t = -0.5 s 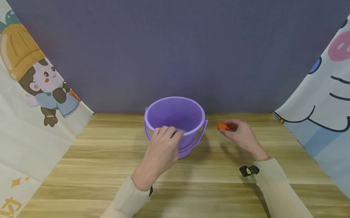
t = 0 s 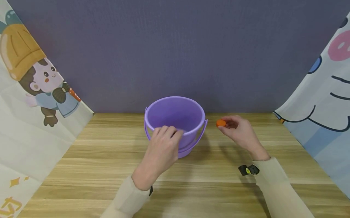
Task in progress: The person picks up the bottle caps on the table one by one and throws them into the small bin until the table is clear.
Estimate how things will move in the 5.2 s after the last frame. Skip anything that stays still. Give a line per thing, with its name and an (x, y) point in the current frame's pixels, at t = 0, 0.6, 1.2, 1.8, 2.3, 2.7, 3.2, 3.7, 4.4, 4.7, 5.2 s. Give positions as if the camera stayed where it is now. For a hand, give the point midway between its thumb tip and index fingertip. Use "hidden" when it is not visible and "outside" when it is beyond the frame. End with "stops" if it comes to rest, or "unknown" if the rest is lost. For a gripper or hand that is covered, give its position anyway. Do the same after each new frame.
orange bottle cap: (221, 123) (219, 123) (217, 122) (214, 120) (208, 123) (205, 123) (199, 125) (195, 123) (191, 122) (190, 122) hidden
left hand: (180, 138) (178, 140) (178, 140) (178, 140) (173, 144) (173, 145) (171, 148) stops
right hand: (222, 125) (220, 124) (219, 123) (215, 122) (210, 125) (206, 125) (200, 127) (196, 125) (192, 124) stops

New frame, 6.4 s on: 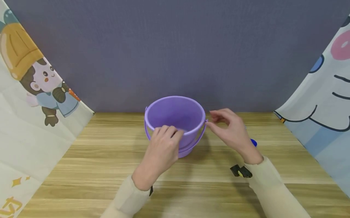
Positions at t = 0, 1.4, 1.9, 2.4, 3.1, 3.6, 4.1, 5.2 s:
left hand: (180, 137) (182, 137) (184, 133) (185, 133) (188, 128) (187, 128) unknown
right hand: (211, 120) (227, 126) (235, 123) (240, 125) (244, 123) (247, 125) (253, 137) (255, 143)

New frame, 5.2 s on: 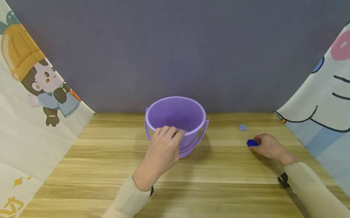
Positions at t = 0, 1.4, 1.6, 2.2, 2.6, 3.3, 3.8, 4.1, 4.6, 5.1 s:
dark blue bottle cap: (252, 143) (243, 136) (242, 135) (239, 133) (236, 133) (230, 131) (227, 129) (225, 129) (222, 127) (219, 125)
right hand: (255, 145) (245, 138) (244, 136) (242, 135) (238, 134) (232, 132) (229, 132) (226, 131) (223, 130) (221, 128)

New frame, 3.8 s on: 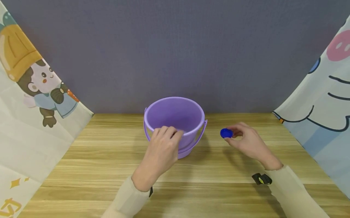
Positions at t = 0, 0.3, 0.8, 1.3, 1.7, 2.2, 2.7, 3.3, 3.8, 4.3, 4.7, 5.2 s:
dark blue bottle cap: (226, 133) (224, 133) (221, 131) (218, 129) (217, 127) (212, 125) (207, 122) (203, 118) (199, 117) (196, 115) (188, 130) hidden
right hand: (228, 136) (225, 135) (222, 134) (219, 132) (218, 129) (214, 127) (209, 123) (204, 121) (201, 118) (198, 117) (195, 116) (199, 117)

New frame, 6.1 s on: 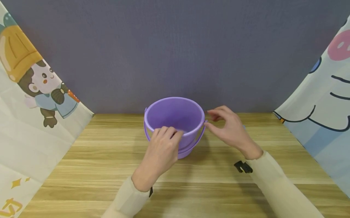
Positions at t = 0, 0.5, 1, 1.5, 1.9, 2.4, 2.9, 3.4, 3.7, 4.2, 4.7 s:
right hand: (209, 120) (214, 119) (219, 121) (223, 121) (226, 120) (230, 119) (233, 118) (236, 118) (238, 118) (238, 117) (238, 114)

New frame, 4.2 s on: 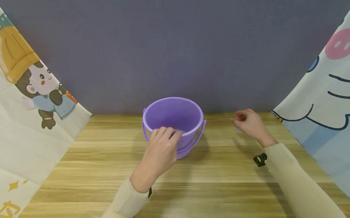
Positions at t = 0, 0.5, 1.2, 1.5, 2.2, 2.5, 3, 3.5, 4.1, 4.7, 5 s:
pale blue bottle cap: (239, 129) (239, 129) (239, 129) (239, 129) (239, 129) (238, 121) (238, 121) (238, 126) (240, 125) (240, 121) (239, 121)
right hand: (237, 117) (237, 113) (238, 114) (239, 115) (239, 120) (240, 121) (241, 123) (240, 126) (241, 125) (240, 123) (239, 123)

